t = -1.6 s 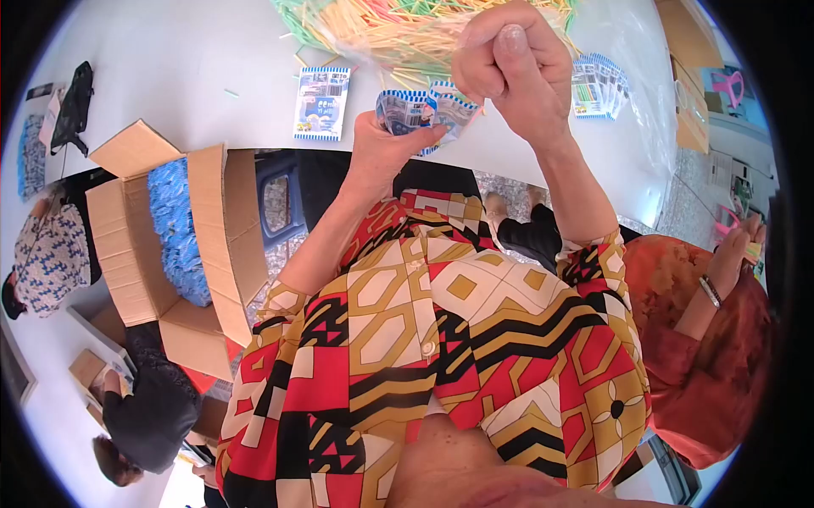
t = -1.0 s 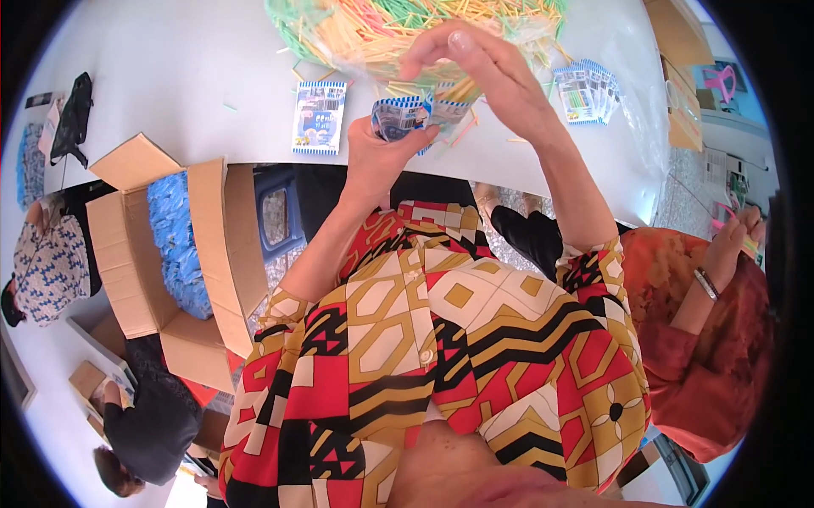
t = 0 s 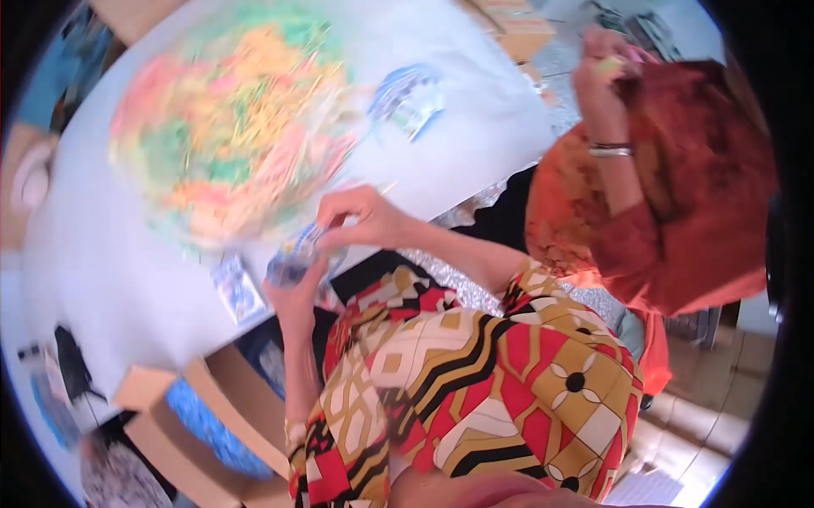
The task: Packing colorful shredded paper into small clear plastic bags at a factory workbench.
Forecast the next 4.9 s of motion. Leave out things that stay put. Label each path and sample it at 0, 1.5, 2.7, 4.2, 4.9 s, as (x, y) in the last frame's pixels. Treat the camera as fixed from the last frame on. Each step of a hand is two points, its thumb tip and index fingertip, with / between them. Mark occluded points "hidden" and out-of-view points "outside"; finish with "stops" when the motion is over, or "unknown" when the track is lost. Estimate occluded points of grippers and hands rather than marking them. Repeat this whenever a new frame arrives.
stack of blue-edged plastic bags: (291, 259) (280, 267) (270, 267) (239, 312) (233, 330)
small blue-edged plastic bag: (326, 248) (379, 168) (379, 168) (379, 168) hidden
left hand: (320, 256)/(308, 244) (297, 261)/(299, 249) (299, 264)/(287, 258) (267, 301)/(241, 286) (255, 315)/(233, 306)
right hand: (327, 245)/(325, 235) (369, 155)/(366, 138) (304, 259)/(278, 250) (230, 58)/(235, 56) (248, 75)/(251, 57)

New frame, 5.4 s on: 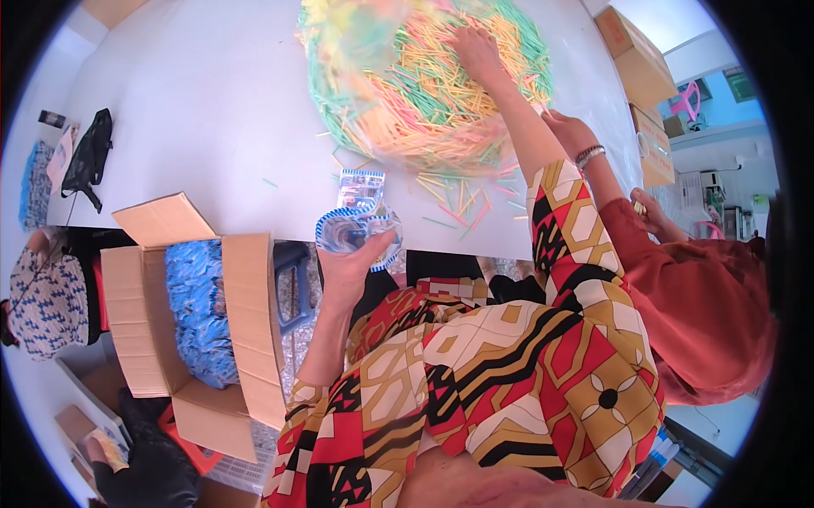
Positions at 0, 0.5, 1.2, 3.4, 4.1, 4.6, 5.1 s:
stack of blue-edged plastic bags: (352, 231) (350, 231) (357, 231) (324, 205) (321, 195) (327, 177) (361, 141)
small blue-edged plastic bag: hidden hidden hidden (360, 192) (365, 189) (361, 170) (395, 137)
bunch of colorful paper sticks: hidden hidden (469, 33) (360, 149) (362, 158) (357, 125) (397, 93)
left hand: (389, 234)/(372, 212) (385, 234)/(368, 213) (397, 232)/(381, 208) (354, 206)/(346, 197) (352, 198)/(342, 189) (363, 182)/(354, 172) (394, 151)/(387, 142)
right hand: (456, 41)/(463, 34) (512, 100)/(498, 84) (476, 24)/(471, 33) (380, 241)/(385, 242) (374, 250)/(371, 237) (350, 108)/(355, 119) (388, 41)/(376, 74)

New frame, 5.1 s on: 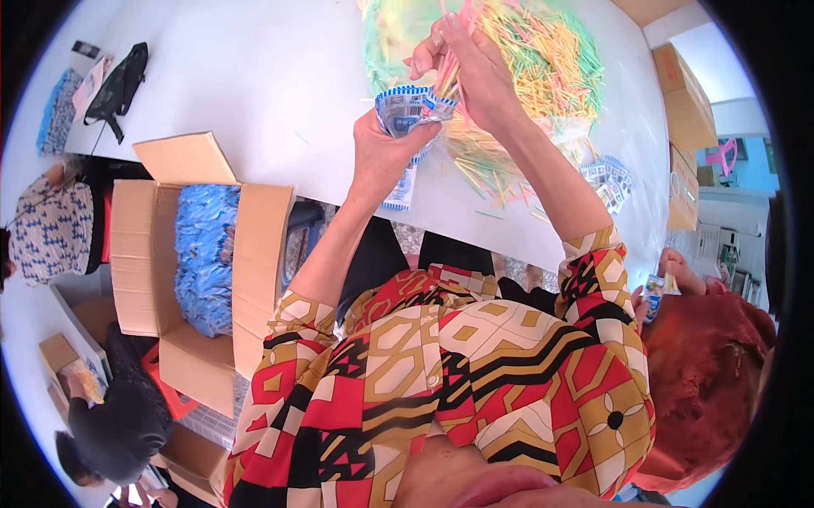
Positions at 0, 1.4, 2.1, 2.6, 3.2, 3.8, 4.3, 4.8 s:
stack of blue-edged plastic bags: (403, 109) (443, 96) (442, 108) (437, 108) (422, 107) (428, 126) (451, 140) (459, 148)
small blue-edged plastic bag: (439, 112) (492, 104) (486, 115) (486, 116) (485, 125) (582, 172) (591, 209) (599, 215)
bunch of colorful paper sticks: (450, 66) (496, 83) (488, 105) (481, 116) (480, 134) (571, 175) (588, 209) (596, 214)
left hand: (435, 126)/(429, 115) (480, 116)/(473, 100) (470, 127)/(466, 113) (471, 128)/(466, 113) (462, 128)/(457, 107) (447, 125)/(447, 117) (473, 154)/(471, 140) (479, 165)/(475, 153)
right hand: (451, 13)/(432, 43) (526, 66)/(494, 53) (498, 81)/(492, 71) (495, 88)/(487, 78) (503, 119)/(498, 122) (592, 175)/(590, 167) (610, 204)/(618, 200) (482, 157)/(484, 148)

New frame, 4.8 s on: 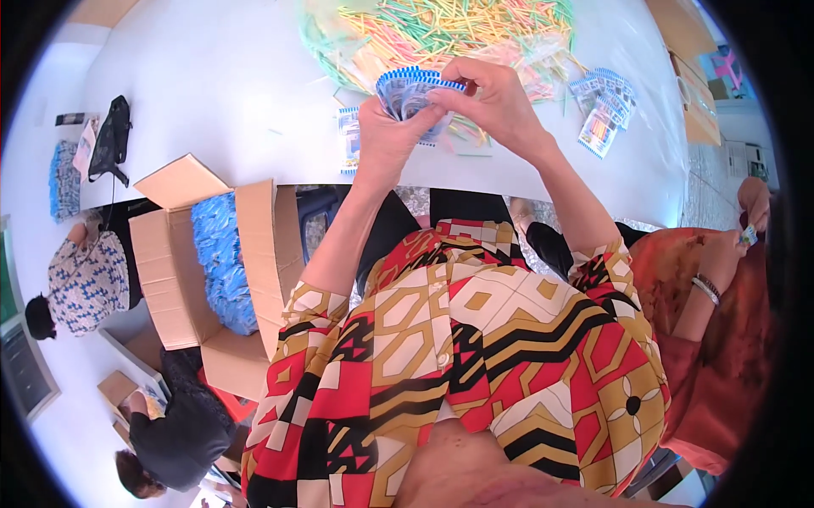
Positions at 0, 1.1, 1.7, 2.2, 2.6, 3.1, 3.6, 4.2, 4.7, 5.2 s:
stack of blue-edged plastic bags: (413, 95) (376, 113) (357, 123) (361, 133) (354, 135) (337, 146) stops
small blue-edged plastic bag: hidden hidden hidden hidden (397, 146) (383, 156) stops
bunch of colorful paper sticks: hidden hidden hidden hidden hidden hidden hidden hidden outside (447, 10)
left hand: (440, 108)/(433, 95) (414, 130)/(403, 109) (395, 134)/(384, 116) (408, 149)/(395, 123) (402, 141)/(384, 117) (381, 153)/(359, 123) (381, 155)/(356, 126) (385, 158)/(356, 126) (381, 159)/(361, 129) (385, 156)/(366, 128)
right hand: (440, 98)/(441, 88) (417, 111)/(413, 92) (412, 141)/(402, 135) (414, 135)/(410, 128) (425, 83)/(420, 77) outside outside outside outside (437, 17)/(438, 12)

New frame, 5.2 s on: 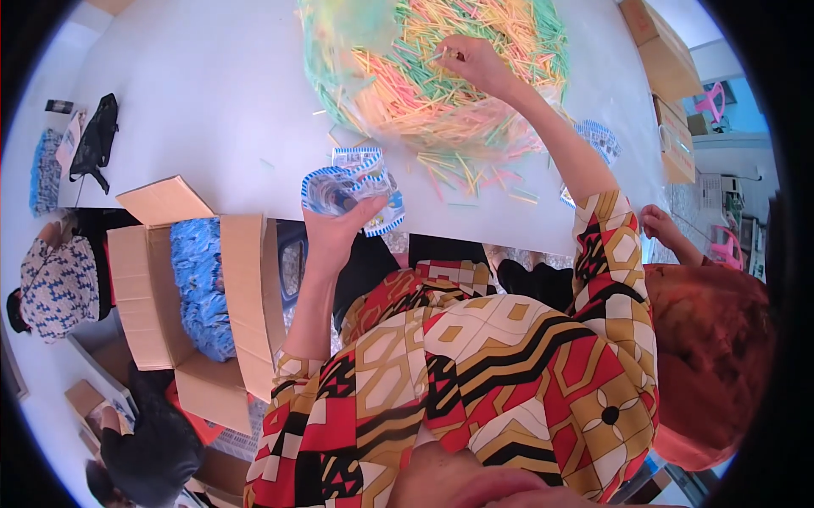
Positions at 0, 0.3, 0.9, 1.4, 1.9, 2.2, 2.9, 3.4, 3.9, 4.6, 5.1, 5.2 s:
stack of blue-edged plastic bags: (333, 190) (325, 187) (338, 185) (347, 182) (341, 181) (347, 179) (351, 165) (345, 168) (330, 167) (313, 172) (335, 171) (352, 172)
small blue-edged plastic bag: (378, 201) (366, 187) (372, 191) (385, 196) (383, 191) (383, 188) (383, 178) (376, 181) (367, 180) (416, 147) (517, 158) (540, 161)
bunch of colorful paper sticks: (449, 53) (428, 79) (407, 127) (405, 182) (402, 165) (403, 164) (379, 153) (371, 158) (368, 139) (416, 156) (512, 170) (533, 167)
left hand: (380, 200)/(364, 170) (371, 192)/(356, 172) (377, 192)/(364, 173) (390, 194)/(378, 172) (384, 189)/(370, 171) (383, 188)/(370, 173) (385, 177)/(374, 161) (381, 178)/(370, 161) (372, 176)/(361, 159) (349, 169)/(351, 162) (350, 164)/(356, 152) (368, 167)/(374, 153)
right hand: (439, 60)/(439, 55) (423, 86)/(419, 80) (418, 124)/(408, 110) (418, 174)/(408, 160) (413, 157)/(406, 142) (410, 160)/(401, 149) (399, 131)/(382, 121) (407, 107)/(389, 95) (407, 121)/(386, 94) (449, 128)/(440, 119) (531, 150)/(528, 141) (552, 152)/(553, 145)

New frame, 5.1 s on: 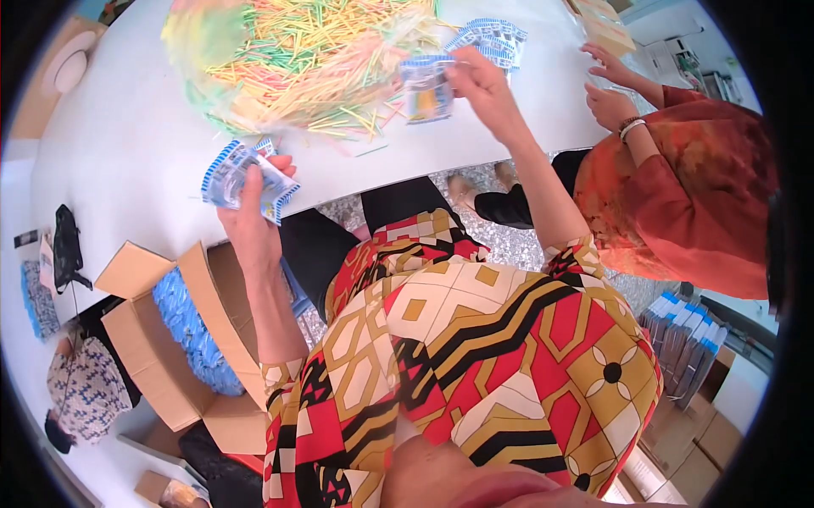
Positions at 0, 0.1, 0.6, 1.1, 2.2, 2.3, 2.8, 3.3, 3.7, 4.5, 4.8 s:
stack of blue-edged plastic bags: (244, 179) (259, 173) (264, 162) (264, 174) (244, 193) (247, 191) (267, 195) (261, 198) (254, 203) stops
small blue-edged plastic bag: (427, 88) (464, 83) (483, 81) stops
bunch of colorful paper sticks: (427, 102) (459, 92) (468, 88) (478, 84) stops
bunch of colorful paper sticks: hidden hidden hidden hidden hidden hidden hidden hidden hidden (290, 57) (319, 133)
left hand: (253, 167)/(259, 152) (269, 162)/(276, 146) (292, 157)/(288, 143) (277, 170)/(273, 156) (282, 188)/(264, 169) (284, 186)/(268, 167) (309, 189)/(290, 168) (282, 191)/(259, 176) (276, 194)/(254, 179) stops
right hand: (446, 74)/(441, 67) (478, 70)/(476, 63) (409, 75)/(402, 54) (285, 145)/(291, 142) (291, 184)/(278, 179) (300, 182)/(291, 179) (294, 189)/(287, 183) (257, 75)/(260, 71) (257, 77)/(259, 64) (275, 77)/(283, 72) (305, 134)/(302, 131)

